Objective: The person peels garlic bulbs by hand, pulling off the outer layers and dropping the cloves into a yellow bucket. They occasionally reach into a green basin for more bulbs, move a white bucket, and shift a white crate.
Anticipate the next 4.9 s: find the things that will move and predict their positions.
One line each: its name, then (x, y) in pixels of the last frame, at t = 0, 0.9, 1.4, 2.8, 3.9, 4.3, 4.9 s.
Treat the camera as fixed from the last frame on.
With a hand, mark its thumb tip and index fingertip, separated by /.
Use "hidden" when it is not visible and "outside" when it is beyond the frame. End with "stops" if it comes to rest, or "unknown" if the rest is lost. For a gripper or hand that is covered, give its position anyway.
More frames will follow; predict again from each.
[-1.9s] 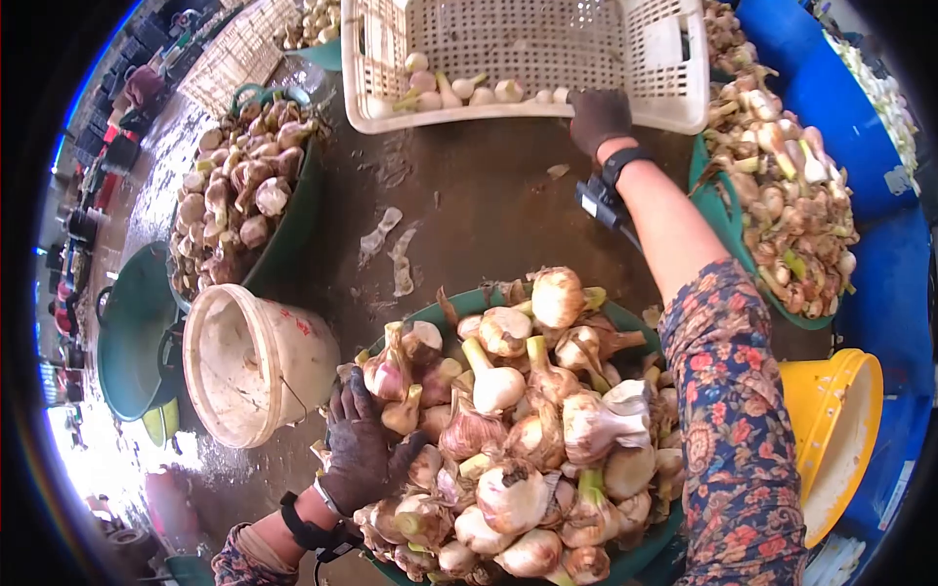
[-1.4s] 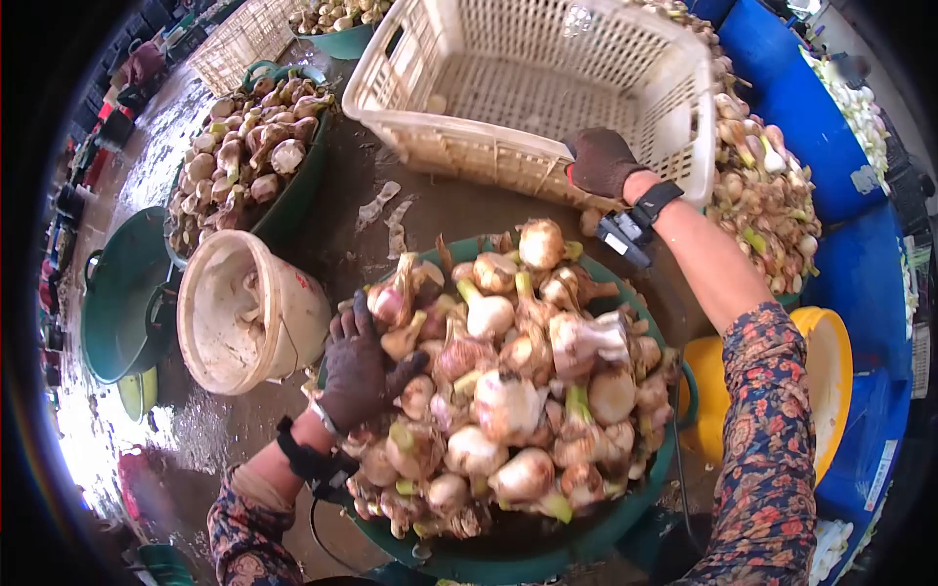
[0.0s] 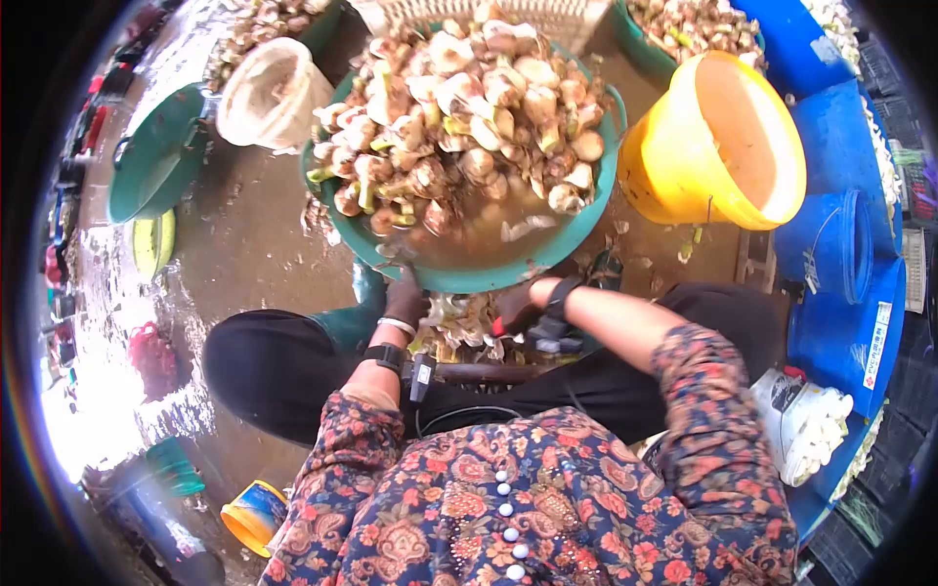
white plastic crate: (484, 15) (484, 15) (484, 15) (484, 15) (484, 15) (484, 15) outside
green basin heaped with garlic: (465, 158) (465, 162) (460, 146) (458, 213) stops
low stool: (484, 374) (547, 408) (563, 415) stops
pinkish garlic bulb: (571, 85) (571, 85) (571, 85) (571, 85) (568, 33) (454, 132) (454, 132)
left hand: (424, 266)/(424, 277) (451, 285)/(449, 285) (397, 255)/(384, 271) (309, 256)/(324, 260) (307, 254)/(321, 250) (308, 272)/(312, 267) (303, 256)/(317, 256)
right hand: (498, 336)/(515, 330) (551, 394)/(556, 404) (581, 228)/(577, 251) (601, 218)/(617, 218) (557, 30)/(543, 19) outside (537, 44)/(542, 41)

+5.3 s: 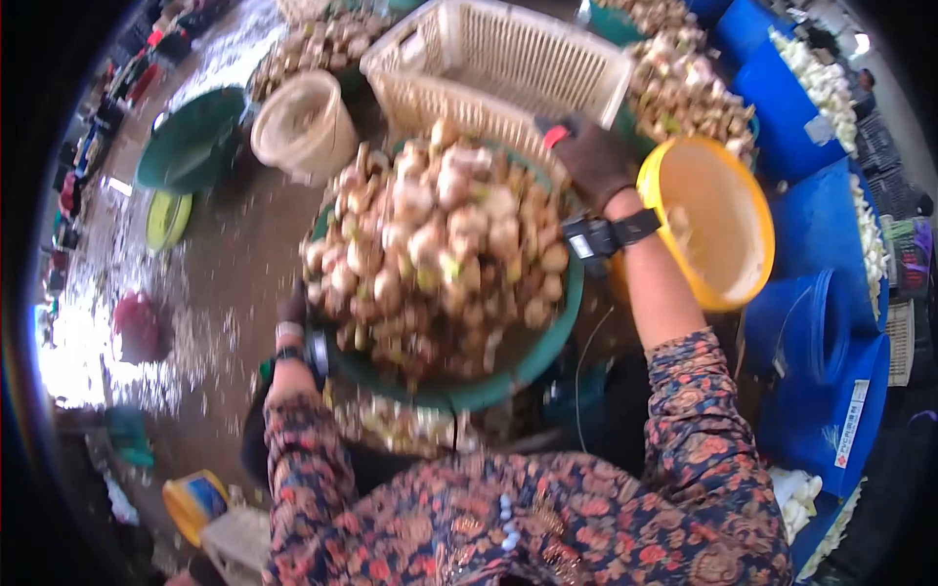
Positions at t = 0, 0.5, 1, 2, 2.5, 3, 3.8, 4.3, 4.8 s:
white plastic crate: (495, 81) (521, 116) stops
low stool: (494, 467) (494, 467) (468, 469) (546, 462) (546, 462) (546, 462) hidden hidden hidden
garlic bulb: hidden hidden hidden hidden (527, 321) (531, 363) (530, 390) (502, 412) (546, 357)
left hand: (311, 288)/(299, 286) (432, 386)/(409, 369) (395, 380)/(379, 359) (545, 461)/(521, 451) (532, 334)/(531, 311) (552, 376)/(529, 356) (549, 414)/(532, 386) (471, 407)/(486, 396) (483, 464)/(482, 453)
right hand: (544, 129)/(565, 139) (460, 406)/(479, 398) (469, 469)/(471, 472) (555, 378)/(547, 402) (595, 329)/(564, 356) (549, 349)/(552, 357) (542, 370)/(528, 379) (532, 427)/(509, 400) (560, 331)/(546, 344)

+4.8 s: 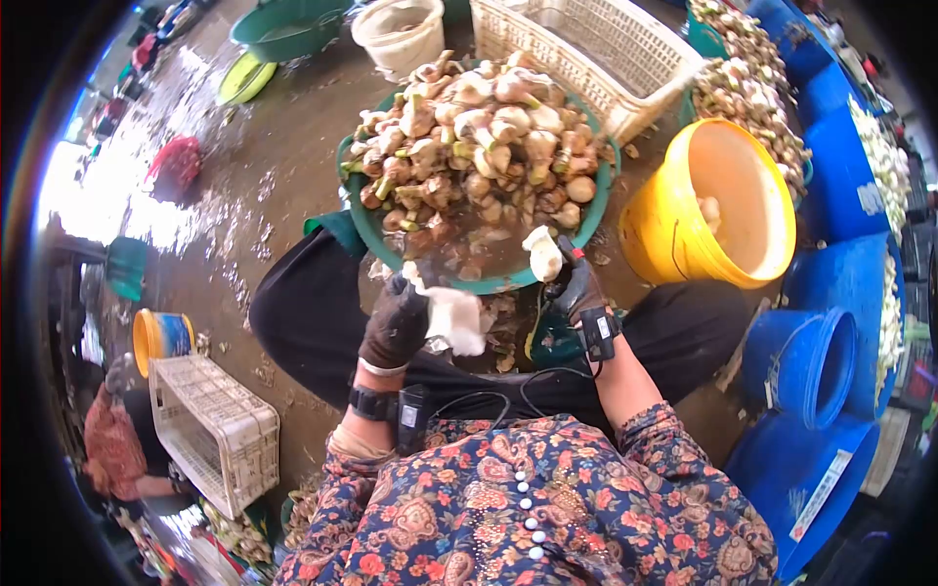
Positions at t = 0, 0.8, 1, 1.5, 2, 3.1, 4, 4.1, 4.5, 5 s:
garlic bulb: (544, 256) (554, 251) (752, 159) hidden hidden hidden hidden hidden hidden hidden
garlic bulb: hidden hidden hidden (481, 250) (498, 273) (501, 268) (531, 276) (531, 278) (722, 196) hidden
left hand: (441, 298)/(445, 288) (484, 268)/(465, 253) (502, 251)/(483, 225) (480, 257)/(466, 239) (511, 296)/(501, 253) (489, 281)/(489, 263) (488, 260)/(470, 250) (497, 243)/(478, 232) (477, 252)/(483, 239) (500, 245)/(505, 235)
right hand: (564, 236)/(547, 243) (597, 231)/(565, 227) (678, 212)/(628, 195) (537, 245)/(524, 261) (517, 258)/(524, 271) (516, 284)/(509, 248) (556, 244)/(544, 259) (552, 249)/(547, 261) (699, 219)/(657, 190) (571, 232)/(544, 258)

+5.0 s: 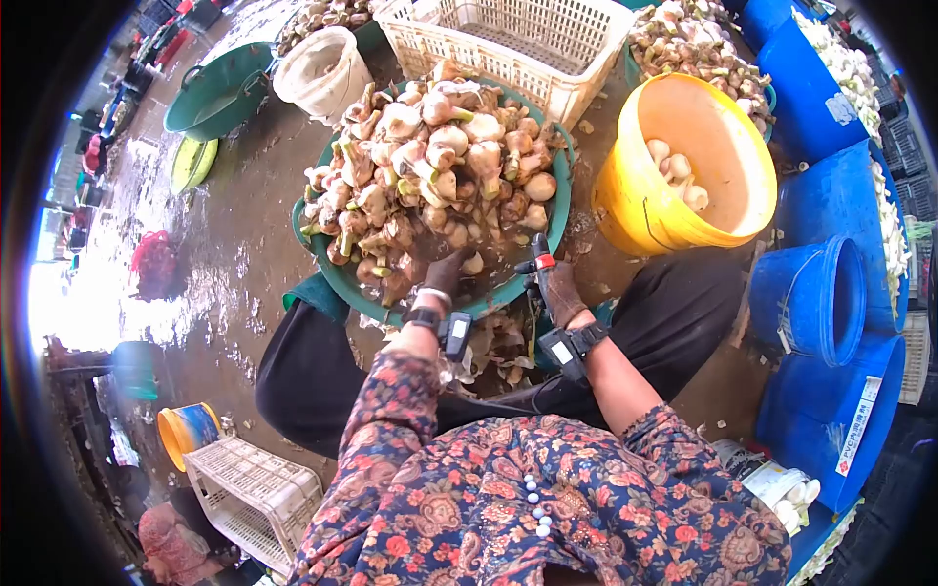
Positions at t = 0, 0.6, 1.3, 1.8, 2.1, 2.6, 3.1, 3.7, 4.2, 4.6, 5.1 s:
garlic bulb: (471, 262) (480, 294) (484, 300) (496, 292) (501, 283) (507, 287) (502, 307) (508, 304) (507, 299) (514, 177) hidden
left hand: (474, 267)/(477, 254) (490, 316)/(479, 298) (470, 300)/(474, 297) (472, 320)/(473, 310) (479, 347)/(473, 336) (496, 355)/(484, 347) (494, 317)/(488, 305) (494, 318)/(491, 301) (498, 368)/(484, 364) (413, 281)/(392, 267) (408, 279)/(394, 274)
right hand: (538, 241)/(518, 273) (495, 282)/(499, 291) (485, 311)/(483, 294) (501, 272)/(498, 265) (511, 257)/(512, 266) (507, 255)/(509, 264) (494, 277)/(502, 288) (502, 266)/(505, 286) (509, 266)/(507, 285) (571, 189)/(529, 195) (479, 271)/(475, 294)

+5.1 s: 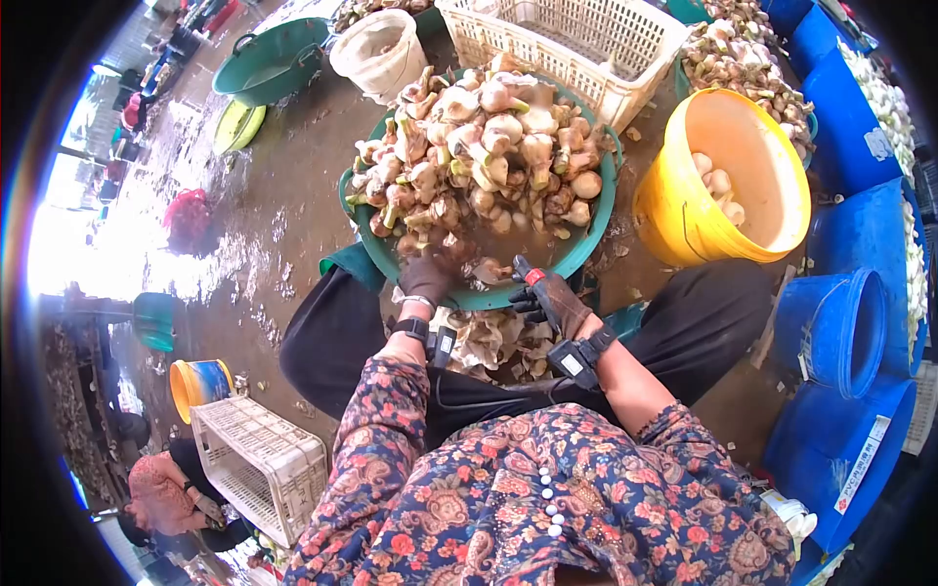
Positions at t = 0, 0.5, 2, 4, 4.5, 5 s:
garlic bulb: (432, 255) (505, 276) (516, 281) (521, 295) (511, 300) (527, 286)
left hand: (449, 257)/(435, 251) (499, 266)/(502, 264) (524, 292)/(523, 285) (502, 289)/(496, 263) (495, 296)/(493, 288) (490, 291)/(493, 284)
right hand: (522, 255)/(514, 278) (507, 269)/(514, 261) (530, 282)/(529, 293) (513, 314)/(515, 275) (515, 328)/(507, 286) (556, 281)/(536, 254)

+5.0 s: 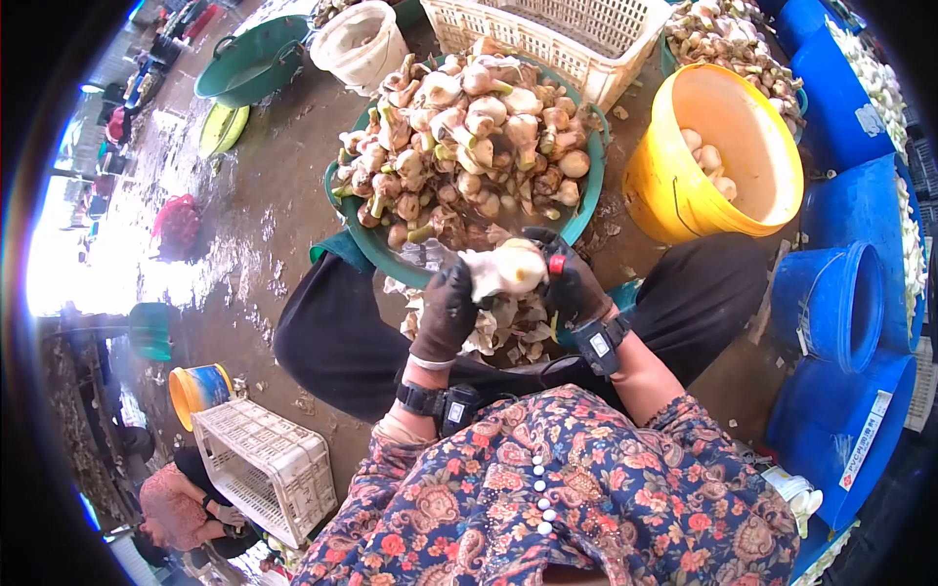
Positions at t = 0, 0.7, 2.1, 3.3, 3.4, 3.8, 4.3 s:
garlic bulb: (517, 267) (534, 251) (540, 252) hidden hidden hidden hidden
garlic bulb: hidden hidden hidden (522, 239) (520, 244) (513, 263) (520, 264)
left hand: (480, 273)/(483, 266) (457, 309)/(466, 299) (488, 318)/(480, 318) (531, 256)/(527, 234) (537, 266)/(530, 225) (525, 280)/(513, 254) (527, 281)/(524, 251)
right hand: (546, 260)/(525, 234) (549, 234)/(539, 241) (556, 230)/(535, 232) (552, 218)/(543, 238) (535, 230)/(524, 250) (523, 253)/(534, 256) (535, 252)/(517, 272)

